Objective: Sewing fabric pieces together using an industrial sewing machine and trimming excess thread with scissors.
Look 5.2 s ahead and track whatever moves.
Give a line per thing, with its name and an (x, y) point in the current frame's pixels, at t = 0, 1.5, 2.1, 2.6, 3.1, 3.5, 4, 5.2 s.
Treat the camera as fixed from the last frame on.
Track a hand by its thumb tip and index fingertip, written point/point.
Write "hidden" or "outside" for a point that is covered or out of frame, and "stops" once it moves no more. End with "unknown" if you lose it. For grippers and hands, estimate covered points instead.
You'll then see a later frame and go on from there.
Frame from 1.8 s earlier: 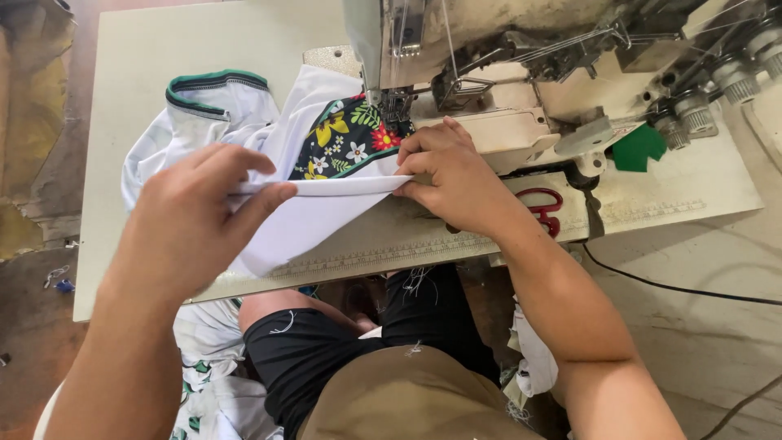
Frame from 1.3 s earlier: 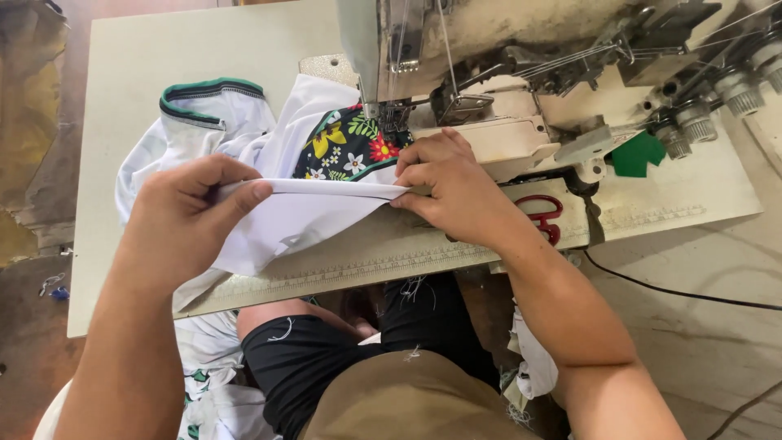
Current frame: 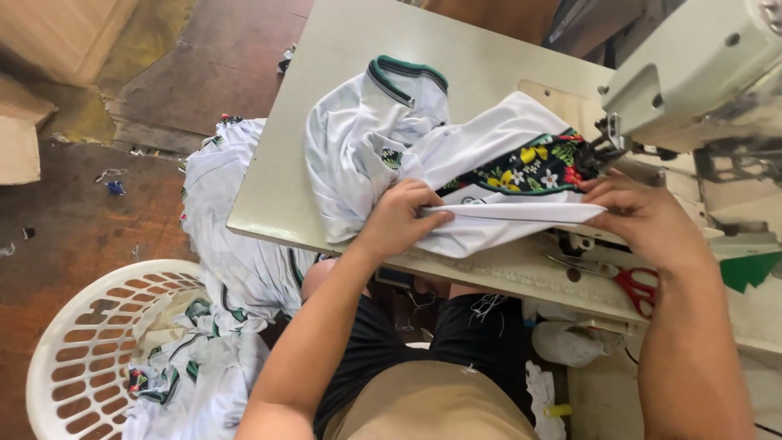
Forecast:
white jersey with floral panels and green collar: (446, 165) (454, 159) (451, 159) (453, 163) (477, 161) (502, 160) (519, 217) (492, 187)
left hand: (452, 216)/(444, 212) (453, 216)/(449, 210) (451, 213)/(447, 209) (446, 202)/(443, 197) (572, 110)/(535, 98) (653, 115)/(613, 112) (635, 143)/(654, 171) (574, 166)/(575, 150)
right hand: (585, 218)/(581, 209) (592, 229)/(588, 217) (594, 229)/(588, 216) (592, 224)/(586, 212) (589, 200)/(583, 184) (591, 195)/(586, 183) (617, 205)/(616, 192) (607, 307)/(596, 306)

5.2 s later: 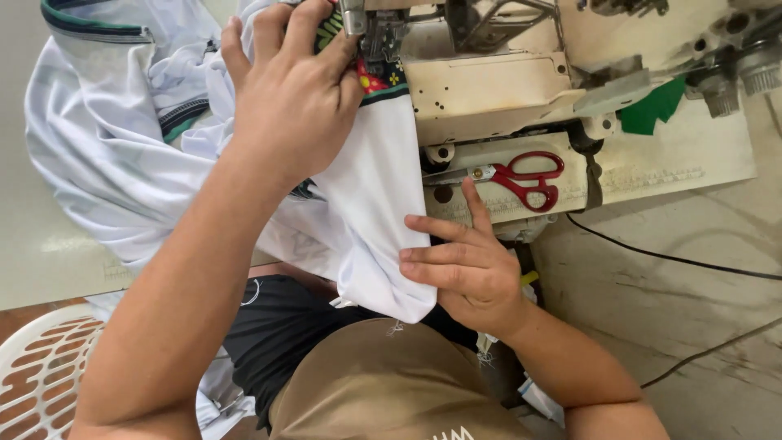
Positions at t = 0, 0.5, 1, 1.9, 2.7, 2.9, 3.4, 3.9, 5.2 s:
white jersey with floral panels and green collar: (202, 165) (294, 129) (158, 121) (207, 96) (214, 115) stops
left hand: (349, 71)/(351, 41) (327, 4)/(315, 25) unknown
right hand: (419, 268)/(404, 272) (404, 189)/(389, 196) (421, 136)/(386, 135) (402, 151)/(396, 139) (416, 153)/(411, 144) stops

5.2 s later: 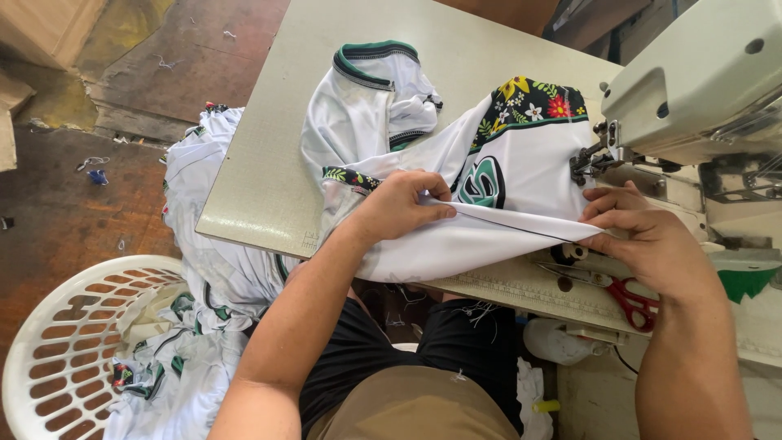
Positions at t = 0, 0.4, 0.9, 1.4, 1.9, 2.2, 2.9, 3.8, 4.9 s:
white jersey with floral panels and green collar: (446, 161) (446, 162) (450, 163) (472, 170) (472, 173) (474, 169) (472, 170) (476, 178) (483, 175)
left hand: (452, 214)/(447, 205) (451, 214)/(446, 205) (442, 189)/(445, 189) (488, 103)/(499, 116) (517, 136)/(494, 137) (532, 123)/(508, 132) (532, 134)/(504, 134) (547, 150)/(520, 133) (579, 116)/(552, 121)
right hand: (585, 241)/(581, 233) (584, 241)/(580, 234) (576, 239)/(573, 235) (579, 224)/(576, 216) (583, 213)/(579, 200) stops

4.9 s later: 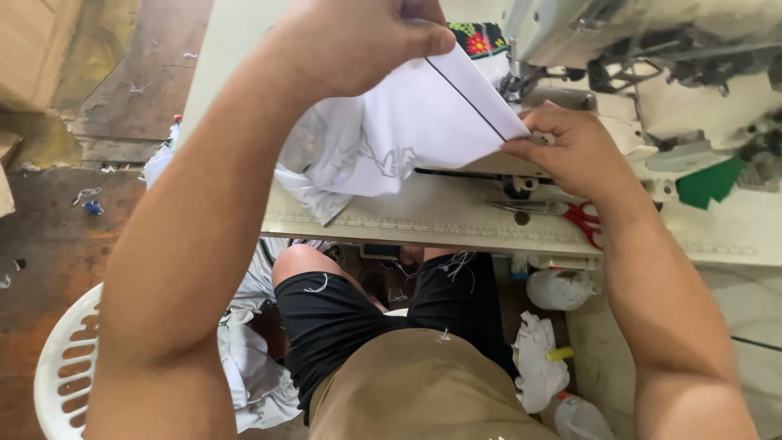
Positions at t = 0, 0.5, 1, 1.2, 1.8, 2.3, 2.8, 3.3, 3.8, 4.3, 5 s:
white jersey with floral panels and green collar: (397, 122) (440, 179) (397, 138) (409, 133) (438, 141) (416, 125) (368, 110) (379, 110) (384, 109) (415, 145) (403, 132)
left hand: (449, 41)/(436, 53) (572, 125)/(524, 140) (484, 131)/(493, 108) (487, 116)/(496, 83) (473, 76)/(469, 69) (462, 57)/(449, 48) (193, 104)/(198, 104) (409, 170)/(392, 167) (350, 131)/(341, 145) (511, 311)/(470, 292) (484, 112)/(486, 90)
right hand: (505, 145)/(502, 136) (525, 136)/(541, 139) (529, 235)/(521, 237) (536, 241)/(524, 240) (518, 191)/(510, 191) (514, 156)/(508, 155) (503, 155)/(501, 156) (502, 160)/(498, 155) (497, 158)/(498, 153) (516, 243)/(494, 241) (522, 247)/(506, 247)

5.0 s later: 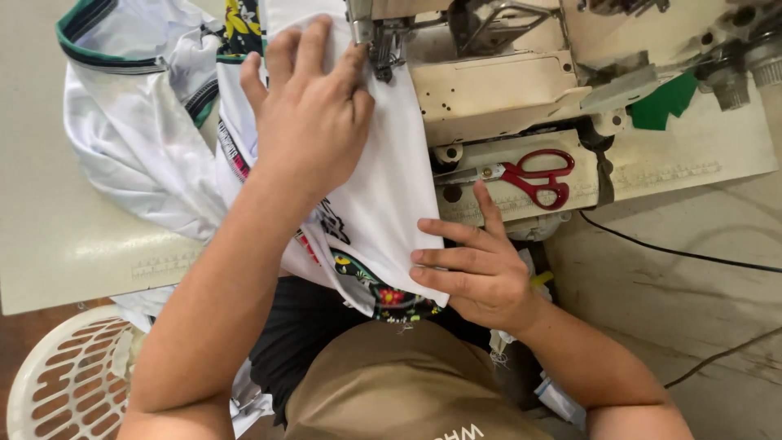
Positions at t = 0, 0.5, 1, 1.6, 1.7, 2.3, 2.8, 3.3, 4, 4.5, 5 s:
white jersey with floral panels and green collar: (244, 153) (298, 135) (307, 134) (244, 135) (238, 129) (236, 117) (241, 115) (224, 112) (231, 113) (254, 124) (200, 101)
red-handled scissors: (510, 174) (510, 174) (510, 174) (510, 174) (510, 174) (510, 174) (509, 172) (516, 214) (439, 233) (492, 224) (467, 231)
left hand: (358, 88)/(360, 52) (332, 27)/(331, 21) unknown
right hand: (434, 266)/(412, 274) (422, 191)/(398, 201) (420, 140)/(391, 152) (425, 235)/(399, 228) (435, 233)/(403, 229) (426, 194)/(395, 189) (531, 196)/(527, 171) (542, 260)/(546, 247) (496, 262)/(448, 289) (544, 259)/(491, 281) (509, 268)/(473, 287)

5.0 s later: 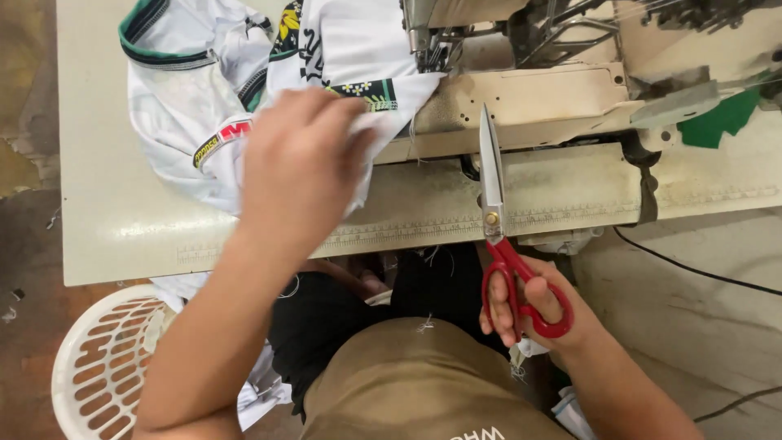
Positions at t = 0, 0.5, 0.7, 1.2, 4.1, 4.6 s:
white jersey with floral panels and green collar: (250, 104) (280, 107) (277, 109) (289, 110) (265, 120) (244, 101)
red-handled scissors: (497, 244) (448, 254) (438, 228) (496, 221) (485, 201) (485, 201)
left hand: (369, 128)/(356, 112) (396, 112)/(385, 126) (394, 117)/(384, 136) (274, 119)/(263, 111) (454, 106)/(399, 27) (416, 100)/(380, 20)
right hand: (539, 285)/(499, 300) (499, 291)/(453, 310) (491, 270)/(436, 290) (493, 265)/(525, 252) outside (776, 152)/outside

